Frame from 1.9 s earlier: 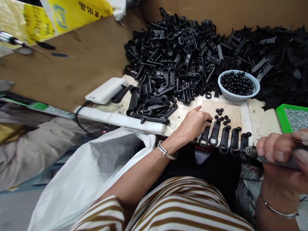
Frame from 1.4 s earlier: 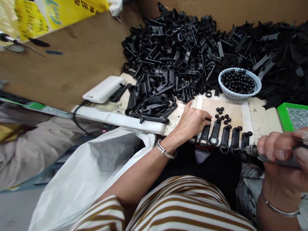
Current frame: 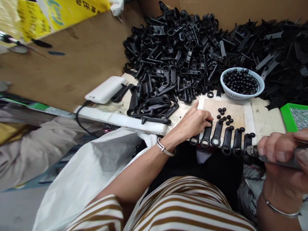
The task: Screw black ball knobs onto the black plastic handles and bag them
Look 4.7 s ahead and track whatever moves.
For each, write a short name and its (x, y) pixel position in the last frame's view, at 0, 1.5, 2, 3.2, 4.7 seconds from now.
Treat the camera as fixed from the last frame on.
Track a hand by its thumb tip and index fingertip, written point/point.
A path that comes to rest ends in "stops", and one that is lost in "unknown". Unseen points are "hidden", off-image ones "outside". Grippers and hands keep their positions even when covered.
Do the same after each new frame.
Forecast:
grey electric screwdriver: (278, 157) (274, 155) (269, 153) (271, 154) (215, 102)
left hand: (209, 123)/(212, 122) (209, 125)/(213, 122) (210, 124)/(212, 123) (207, 123)/(216, 120) (204, 144)/(210, 141)
right hand: (295, 155)/(307, 138) (291, 153)/(305, 134) (287, 153)/(296, 133) (291, 151)/(300, 132) (205, 95)/(213, 91)

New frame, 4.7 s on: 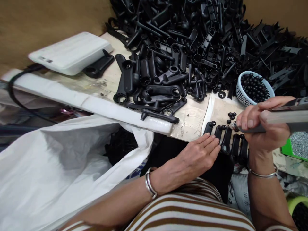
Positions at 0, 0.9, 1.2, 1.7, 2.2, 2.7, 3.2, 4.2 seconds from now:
grey electric screwdriver: (272, 124) (275, 121) (261, 115) (254, 113) (248, 111) (285, 113) outside outside
bunch of black handles with ball knobs: (227, 141) (227, 141) (227, 141) (227, 141) (227, 141) (227, 141) (227, 141) (231, 147)
left hand: (216, 151)/(220, 148) (214, 150)/(219, 148) (215, 151)/(219, 147) (215, 151)/(219, 148) (215, 152)/(220, 146) (214, 151)/(219, 147) (222, 136)/(230, 120) (244, 143)/(264, 138)
right hand: (259, 113)/(267, 109) (281, 106)/(295, 93) (250, 104)/(259, 99) (239, 103)/(243, 117) (226, 101)/(233, 112) (267, 103)/(277, 92) outside outside

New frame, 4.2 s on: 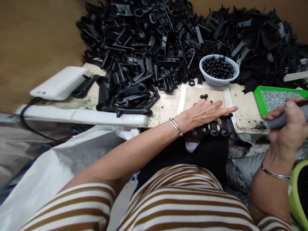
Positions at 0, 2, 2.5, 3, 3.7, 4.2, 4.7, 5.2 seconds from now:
grey electric screwdriver: (286, 119) hidden hidden hidden hidden hidden (299, 119) hidden
bunch of black handles with ball knobs: (215, 127) (120, 148) hidden hidden hidden hidden hidden hidden
black plastic handle: hidden hidden hidden hidden (178, 111) (236, 120) (230, 122) (228, 122)
black plastic handle: hidden hidden hidden hidden (138, 92) (142, 97) (214, 114) (216, 116)
left hand: (220, 118)/(236, 107) (119, 147)/(118, 145) (126, 114)/(119, 93) (161, 103)/(157, 89) (151, 92)/(150, 84) (163, 100)/(155, 86) (216, 126)/(218, 123) (214, 130)/(218, 126)

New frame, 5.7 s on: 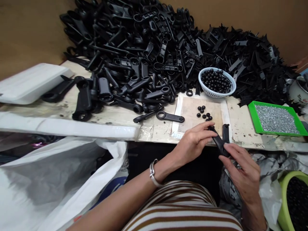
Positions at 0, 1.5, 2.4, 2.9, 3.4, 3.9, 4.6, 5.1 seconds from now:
black plastic handle: (219, 142) (216, 134) stops
black plastic handle: (170, 117) (189, 129) (209, 142) (205, 139) stops
black plastic handle: (145, 117) (145, 117) (145, 117) (145, 117) (170, 122) (198, 132) (202, 135) (201, 139)
left hand: (211, 137)/(217, 137) (186, 134)/(188, 129) (210, 132)/(211, 130) (166, 121)/(167, 123) (162, 127)/(163, 127) (188, 146)/(200, 134) (200, 156)/(203, 136) (196, 152)/(197, 146)
right hand: (223, 157)/(224, 148) (219, 149)/(217, 141) (219, 150)/(218, 143) (222, 151)/(223, 142) (227, 148)/(227, 141) (229, 150)/(228, 144) (213, 156)/(213, 147) (224, 155)/(224, 146)

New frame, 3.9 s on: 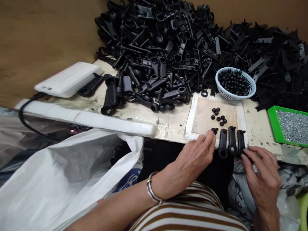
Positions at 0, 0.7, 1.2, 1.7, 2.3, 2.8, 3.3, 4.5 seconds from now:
black plastic handle: (213, 135) (216, 138) (215, 143) (212, 145) stops
black plastic handle: hidden hidden hidden hidden hidden (202, 114) (220, 125) (206, 136)
black plastic handle: hidden hidden hidden hidden (183, 117) (177, 117) (182, 116) (187, 131)
left hand: (201, 148)/(214, 137) (213, 159)/(216, 139) (209, 156)/(211, 149) (178, 109)/(177, 97) (181, 118)/(186, 114) (174, 120)/(175, 109) (177, 120)/(184, 116) (191, 127)/(191, 112)
right hand: (244, 157)/(245, 152) (227, 162)/(227, 152) (239, 162)/(239, 153) (238, 160)/(239, 151) (205, 131)/(198, 118) (208, 124)/(209, 118) (226, 141)/(228, 134) (203, 151)/(205, 153)

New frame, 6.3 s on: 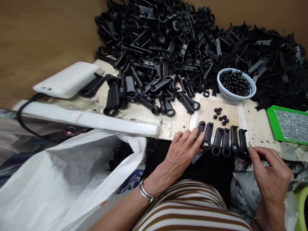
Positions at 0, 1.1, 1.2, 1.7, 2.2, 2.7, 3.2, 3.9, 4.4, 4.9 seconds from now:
small black ball knob: (227, 121) (228, 119) (228, 119) (237, 118) (245, 125) (253, 132) (250, 131) (247, 130) (245, 130) hidden
left hand: (198, 145)/(204, 134) (225, 153)/(230, 148) (226, 153)/(230, 147) (226, 155)/(230, 149) (225, 156)/(230, 151) (237, 153)/(241, 149) (243, 154)/(250, 149) (244, 154)/(247, 149) (243, 155)/(247, 148) (245, 156)/(246, 150)
right hand: (251, 150)/(252, 152) (227, 120)/(227, 120) (228, 120)/(227, 121) (238, 121)/(236, 118) (245, 128)/(245, 123) (251, 135)/(249, 129) (250, 134)/(248, 129) (248, 132)/(243, 129) (247, 133)/(245, 135) (231, 118)/(226, 117)

